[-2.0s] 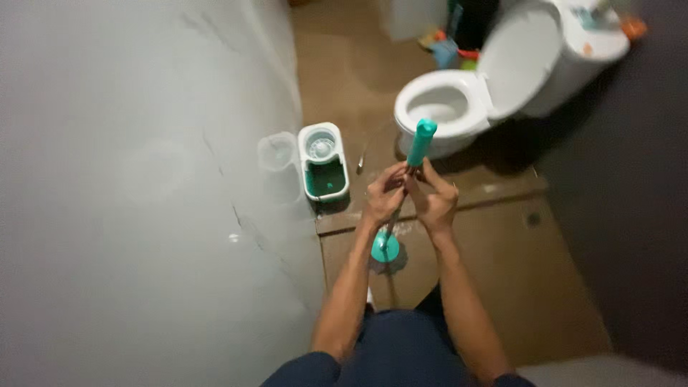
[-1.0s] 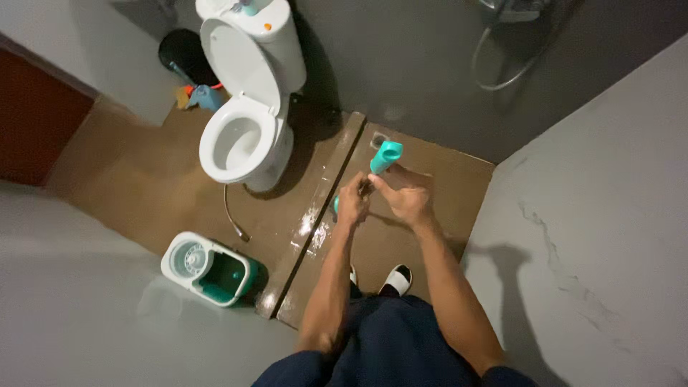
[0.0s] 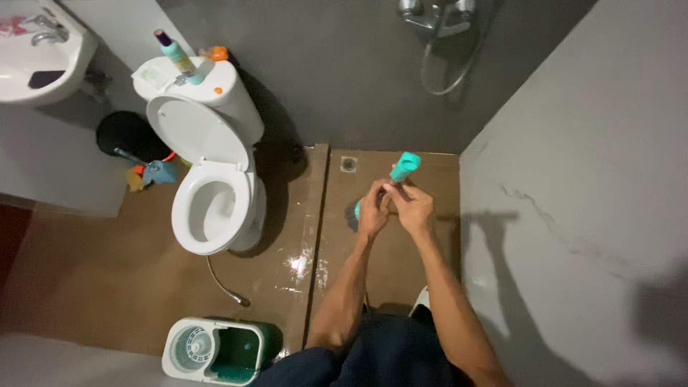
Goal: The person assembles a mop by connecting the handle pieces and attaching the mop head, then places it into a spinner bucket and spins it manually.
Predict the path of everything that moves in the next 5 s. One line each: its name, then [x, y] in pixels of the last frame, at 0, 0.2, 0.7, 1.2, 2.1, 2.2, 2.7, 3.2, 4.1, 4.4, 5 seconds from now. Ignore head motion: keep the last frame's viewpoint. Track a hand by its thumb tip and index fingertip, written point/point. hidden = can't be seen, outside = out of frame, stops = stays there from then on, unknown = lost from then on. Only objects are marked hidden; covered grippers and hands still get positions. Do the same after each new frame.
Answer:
spin mop with teal head and metal handle: [378, 196] [393, 191] [436, 187] [468, 188] [370, 202] [362, 205] [375, 206] [441, 198] [439, 188] [390, 203] [351, 217]
left hand: [390, 193]/[388, 181] [403, 190]/[399, 177] [442, 185]/[444, 170] [469, 185]/[472, 170] [374, 206]/[375, 193] [365, 211]/[367, 197] [379, 210]/[382, 187] [449, 198]/[445, 177] [434, 189]/[435, 167] [391, 202]/[388, 180] [356, 217]/[352, 197]
right hand: [388, 186]/[392, 177] [409, 184]/[411, 175] [452, 173]/[456, 164] [478, 168]/[487, 159] [382, 190]/[385, 178] [373, 194]/[376, 181] [394, 191]/[395, 182] [459, 177]/[476, 157] [444, 169]/[454, 168] [397, 183]/[401, 170] [364, 201]/[365, 190]

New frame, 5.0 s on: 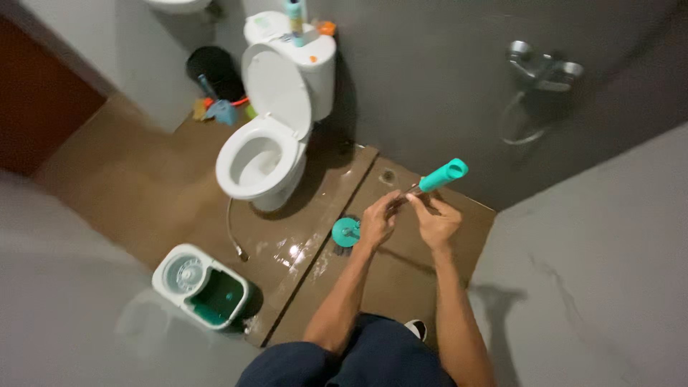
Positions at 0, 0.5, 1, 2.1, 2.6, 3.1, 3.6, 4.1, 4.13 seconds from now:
spin mop with teal head and metal handle: [389, 209] [448, 223] [490, 241] [371, 205] [410, 205] [496, 216] [523, 233] [493, 227] [489, 227]
left hand: [390, 213]/[396, 192] [449, 227]/[461, 211] [485, 239]/[496, 223] [376, 206]/[381, 190] [409, 209]/[416, 195] [492, 220]/[503, 204] [524, 235]/[530, 221] [485, 224]/[492, 214] [482, 222]/[489, 212]
right hand: [412, 197]/[417, 188] [475, 216]/[483, 212] [507, 223]/[518, 230] [384, 199]/[389, 191] [436, 201]/[441, 195] [533, 210]/[544, 206] [562, 226]/[580, 219] [514, 208]/[530, 205] [511, 206]/[527, 203]

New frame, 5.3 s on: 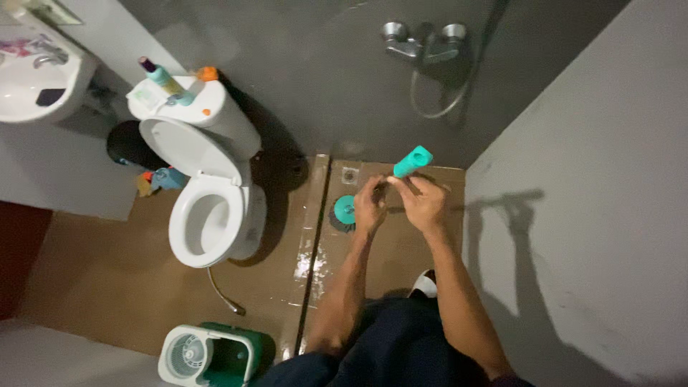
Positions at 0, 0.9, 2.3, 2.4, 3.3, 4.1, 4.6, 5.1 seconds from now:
spin mop with teal head and metal handle: [375, 190] [471, 176] [336, 147] [325, 147] outside outside outside outside
left hand: [379, 196]/[381, 177] [476, 176]/[477, 163] [341, 149]/[336, 132] [330, 147]/[324, 132] [170, 370]/[144, 382] outside outside outside
right hand: [392, 180]/[401, 180] [493, 159]/[508, 156] [330, 130]/[334, 115] [314, 127]/[317, 111] outside outside outside outside

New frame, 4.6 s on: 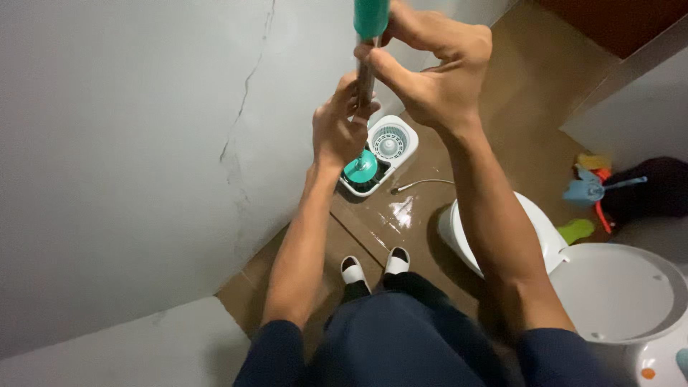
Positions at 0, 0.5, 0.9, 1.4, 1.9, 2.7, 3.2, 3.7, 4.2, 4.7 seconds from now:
spin mop with teal head and metal handle: [364, 104] [353, 108] [352, 106] [348, 111] [350, 116] [353, 120] [346, 132] [352, 136] [341, 129] [345, 131]
left hand: [363, 102]/[361, 73] [358, 100]/[355, 82] [361, 105]/[355, 84] [356, 105]/[351, 84] [359, 112]/[351, 91] [362, 112]/[347, 80] [358, 81]/[330, 41] [362, 83]/[338, 48] [346, 77]/[314, 39] [352, 80]/[324, 39]
right hand: [367, 49]/[368, 15] [351, 56]/[351, 27] [351, 62]/[352, 33] [347, 61]/[348, 26] [349, 81]/[348, 54] [356, 88]/[365, 58] [352, 99]/[364, 71] [353, 117]/[366, 82] [337, 113]/[348, 74] [346, 121]/[349, 96]

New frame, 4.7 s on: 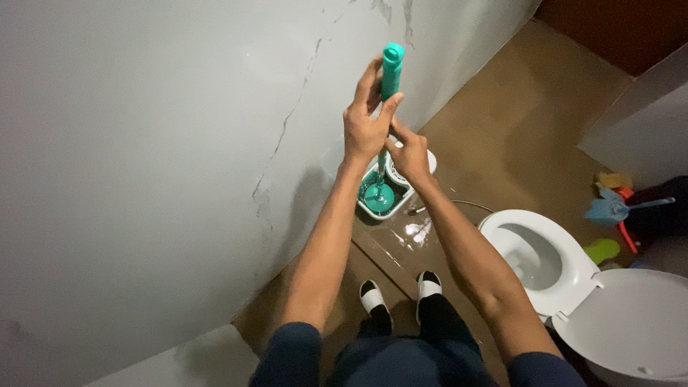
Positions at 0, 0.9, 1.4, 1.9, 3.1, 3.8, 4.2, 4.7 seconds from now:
spin mop with teal head and metal handle: [384, 145] [388, 133] [395, 109] [398, 94] [410, 114] [410, 119] [411, 120] [402, 113]
left hand: [397, 99]/[375, 62] [392, 138]/[388, 124] [403, 100]/[391, 91] [388, 119]/[382, 95] [397, 130]/[394, 127] [385, 137]/[387, 140] [379, 136]/[379, 137] [419, 70]/[395, 29]
right hand: [384, 137]/[388, 114] [390, 100]/[398, 78] [389, 128]/[394, 102] [392, 95]/[400, 71] [410, 85]/[412, 67] [416, 90]/[419, 68] [413, 93]/[418, 78] [402, 114]/[405, 95]

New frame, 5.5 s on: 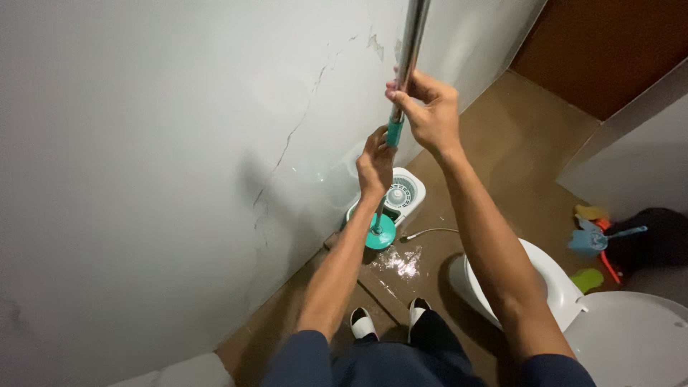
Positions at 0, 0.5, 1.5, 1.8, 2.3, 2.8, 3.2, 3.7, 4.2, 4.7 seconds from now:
spin mop with teal head and metal handle: [393, 134] [393, 147] [388, 154] [386, 160] [385, 172] [381, 176] [380, 180] [378, 182] [380, 176] [380, 176]
left hand: [389, 147]/[384, 129] [397, 106]/[376, 63] [405, 101]/[392, 69] [398, 121]/[383, 91] [394, 152]/[387, 130] [388, 161]/[383, 141] [385, 165]/[379, 145] [383, 167]/[378, 147] [389, 169]/[383, 154] [389, 168]/[382, 150]
right hand: [392, 97]/[395, 73] [392, 117]/[392, 107] [387, 130]/[387, 115] [383, 144]/[382, 132] [385, 165]/[384, 163] [382, 172]/[383, 170] [379, 174]/[380, 170] [380, 178]/[381, 174] [391, 177]/[398, 150] [385, 153]/[391, 129]

